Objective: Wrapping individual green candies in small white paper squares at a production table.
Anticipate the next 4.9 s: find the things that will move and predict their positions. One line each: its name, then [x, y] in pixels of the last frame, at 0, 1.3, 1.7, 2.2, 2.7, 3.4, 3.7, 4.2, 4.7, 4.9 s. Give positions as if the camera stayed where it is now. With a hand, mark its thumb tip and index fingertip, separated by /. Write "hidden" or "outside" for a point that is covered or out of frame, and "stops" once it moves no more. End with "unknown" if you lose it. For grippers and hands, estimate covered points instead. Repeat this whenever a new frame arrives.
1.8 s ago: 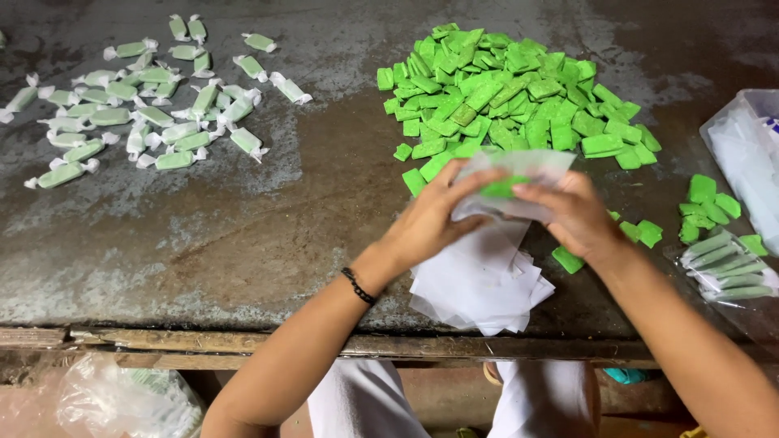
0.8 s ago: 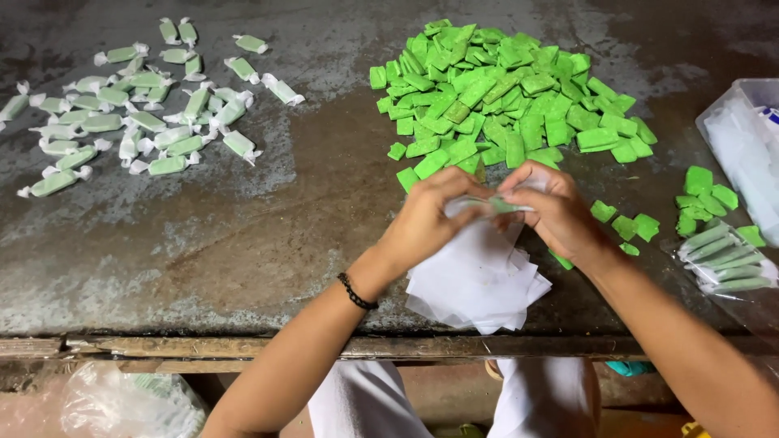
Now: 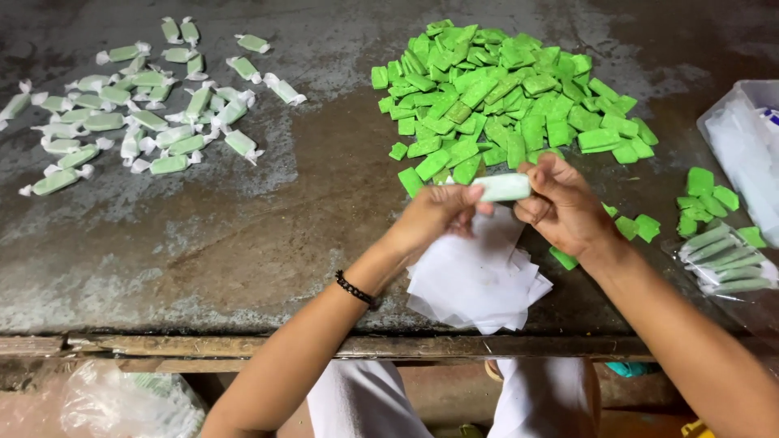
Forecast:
green candy: hidden [515, 153] [516, 153] [507, 173] [486, 182] [488, 193] [494, 188] [489, 212] [514, 234] [500, 224]
white paper square: hidden [458, 192] [461, 182] [442, 168] [475, 173] [493, 191] [502, 189] [499, 200] [519, 219] [501, 211]
left hand: [481, 185]/[483, 209] [432, 173]/[432, 173] [414, 168]/[401, 137] [406, 157]/[404, 135] [455, 168]/[470, 167] [481, 189]/[471, 179] [447, 178]/[443, 157] [490, 225]/[488, 205] [518, 253]/[509, 238] [490, 235]/[482, 230]
right hand: [530, 169]/[539, 172] [531, 171]/[537, 146] [528, 170]/[533, 142] [527, 177]/[525, 168] [511, 184]/[509, 178] [504, 188]/[505, 188] [505, 187]/[511, 185] [500, 205]/[502, 199] [525, 227]/[515, 225] [509, 224]/[500, 225]

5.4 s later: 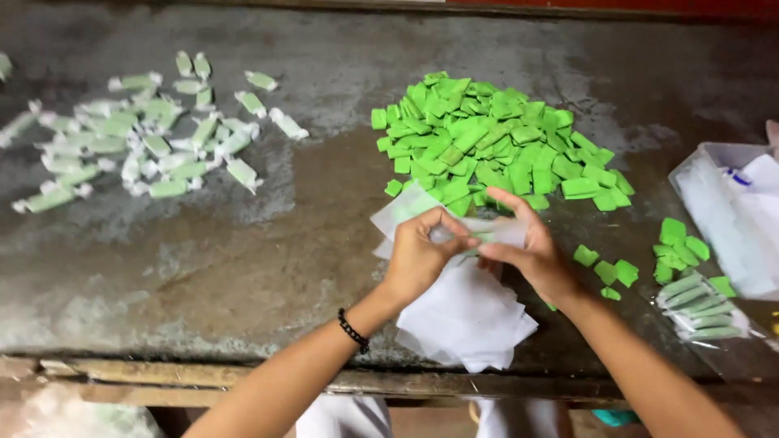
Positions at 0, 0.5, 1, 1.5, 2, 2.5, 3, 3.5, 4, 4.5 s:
green candy: [484, 237] [495, 237] [519, 229] hidden hidden hidden hidden hidden hidden hidden
white paper square: [484, 235] [502, 235] [519, 229] hidden hidden hidden hidden hidden hidden hidden
green candy: hidden hidden hidden hidden [475, 198] [464, 217] [478, 218] [521, 206] [552, 197] [535, 201]
white paper square: [402, 213] [402, 213] [402, 213] [402, 213] [401, 196] [460, 187] [482, 222] [483, 212] [487, 198] [492, 195]
left hand: [482, 243]/[471, 234] [495, 252]/[496, 232] [506, 237]/[501, 236] [387, 119]/[388, 94] [376, 177]/[381, 163] [431, 161]/[439, 158] [483, 236]/[488, 182] [475, 211]/[469, 172] [436, 179]/[435, 146] [476, 198]/[467, 193]
right hand: [474, 254]/[490, 188] [515, 230]/[515, 222] [544, 215]/[550, 220] [531, 214]/[529, 214] [495, 204]/[484, 190] [508, 217]/[509, 212] [497, 220]/[505, 192] [497, 221]/[499, 201] [511, 209]/[502, 201] [532, 196]/[535, 193]

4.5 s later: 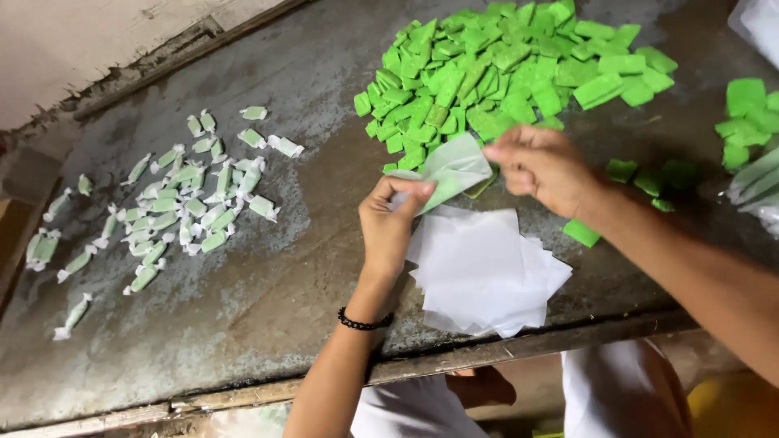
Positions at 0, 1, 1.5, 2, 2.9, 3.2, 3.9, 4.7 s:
green candy: [441, 189] [459, 189] [461, 200] [164, 264] stops
white paper square: [450, 174] [465, 187] [464, 199] hidden hidden hidden hidden hidden
green candy: hidden hidden [465, 180] [476, 167] [453, 190] stops
white paper square: hidden hidden hidden [455, 214] [465, 195] [462, 187] stops
left hand: [435, 186]/[425, 185] [461, 219]/[455, 181] [448, 215]/[462, 224] [422, 205]/[410, 209] [437, 189]/[424, 172] [442, 188]/[431, 183] [445, 187]/[441, 185] [453, 196]/[443, 183]
right hand: [496, 152]/[499, 147] [485, 167]/[476, 165] [483, 175]/[487, 176] [478, 179]/[480, 155] [485, 158]/[491, 134] [467, 193]/[466, 181] [467, 196]/[464, 183] [481, 184]/[485, 189]

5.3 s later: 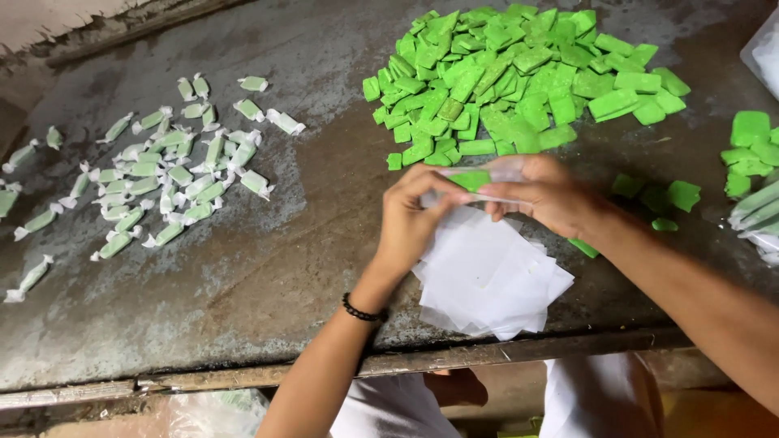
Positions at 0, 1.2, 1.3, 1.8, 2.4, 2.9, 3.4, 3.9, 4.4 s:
green candy: [469, 181] [481, 198] [484, 194] [486, 187] [501, 207] [176, 145] hidden hidden hidden
white paper square: [475, 184] [481, 193] [485, 191] [486, 187] [501, 207] [176, 145] hidden hidden hidden
olive-green candy: hidden hidden hidden hidden [489, 178] [485, 181] [468, 194] [467, 184] [466, 185]
white paper square: hidden hidden hidden hidden hidden [458, 234] [471, 183] stops
left hand: [469, 199]/[464, 194] [468, 197]/[468, 180] [480, 214]/[477, 189] [474, 213]/[471, 180] [499, 241]/[482, 229] [435, 225]/[420, 218] [441, 184]/[447, 185] [461, 190]/[455, 185] [467, 196]/[456, 189]
right hand: [487, 191]/[483, 179] [490, 186]/[484, 175] [500, 177]/[495, 171] [508, 165]/[504, 163] [507, 187]/[516, 173] [499, 191]/[484, 173] [482, 200]/[480, 176] [489, 181]/[500, 201] [483, 190]/[483, 179]

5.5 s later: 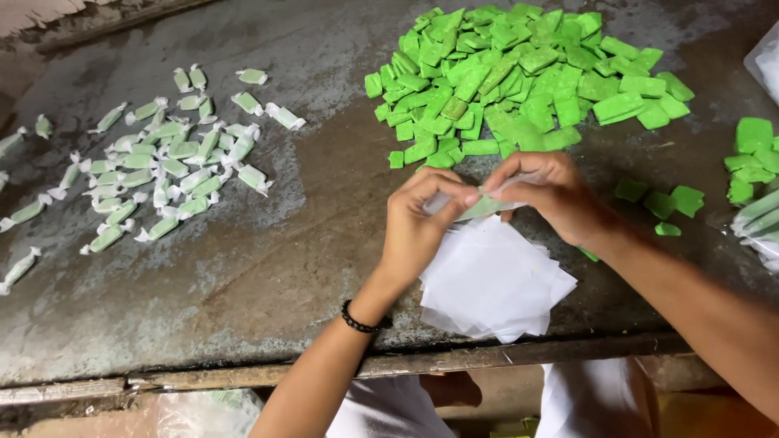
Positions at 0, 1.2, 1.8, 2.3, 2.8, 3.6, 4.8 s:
olive-green candy: [483, 206] hidden [37, 174] stops
green candy: hidden hidden [511, 153] [480, 209] [480, 185] [488, 181] [488, 180]
white paper square: hidden [484, 270] [460, 201] [482, 202] [477, 182] [497, 174] [489, 180]
left hand: [481, 200]/[474, 193] [368, 142]/[344, 100] [437, 202]/[428, 202] [475, 217]/[465, 154] [465, 192]/[446, 150] [483, 210]/[484, 170] [475, 201]/[466, 172]
right hand: [493, 194]/[489, 184] [563, 116]/[558, 120] [525, 152]/[520, 134] [488, 202]/[488, 189] [493, 179]/[491, 175] [508, 171]/[503, 160] [511, 161]/[508, 162]

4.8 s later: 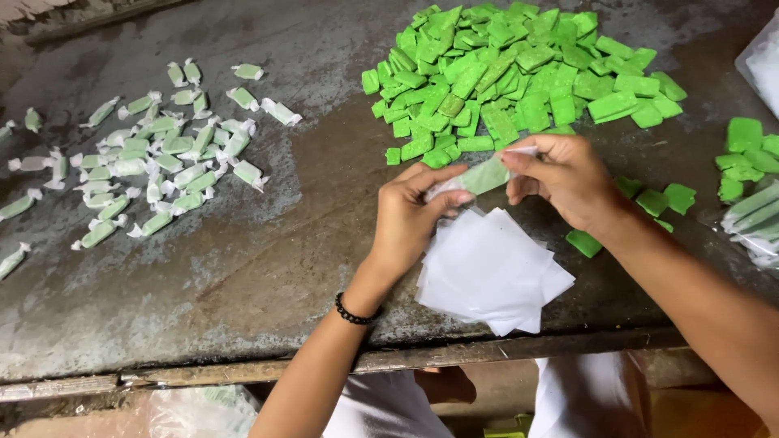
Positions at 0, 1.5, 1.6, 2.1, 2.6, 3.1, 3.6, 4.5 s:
green candy: [484, 176] [113, 174] stops
green candy: hidden [526, 141] [525, 132] [475, 177] [478, 181] [497, 155] [479, 188] [492, 186]
white paper square: [487, 262] [470, 223] [461, 208] [462, 173] [479, 171] [500, 153] [475, 178] [491, 187]
left hand: [471, 198]/[463, 168] [425, 196]/[430, 181] [422, 189]/[420, 171] [459, 173]/[452, 173] [462, 181]/[453, 166] [396, 166]/[378, 119] [475, 189]/[449, 162] [472, 196]/[477, 207]
right hand: [507, 158]/[504, 159] [537, 160]/[528, 128] [536, 151]/[530, 120] [491, 185]/[491, 160] [494, 184]/[494, 168] [519, 157]/[524, 167] [482, 205]/[492, 131] [512, 174]/[527, 173]

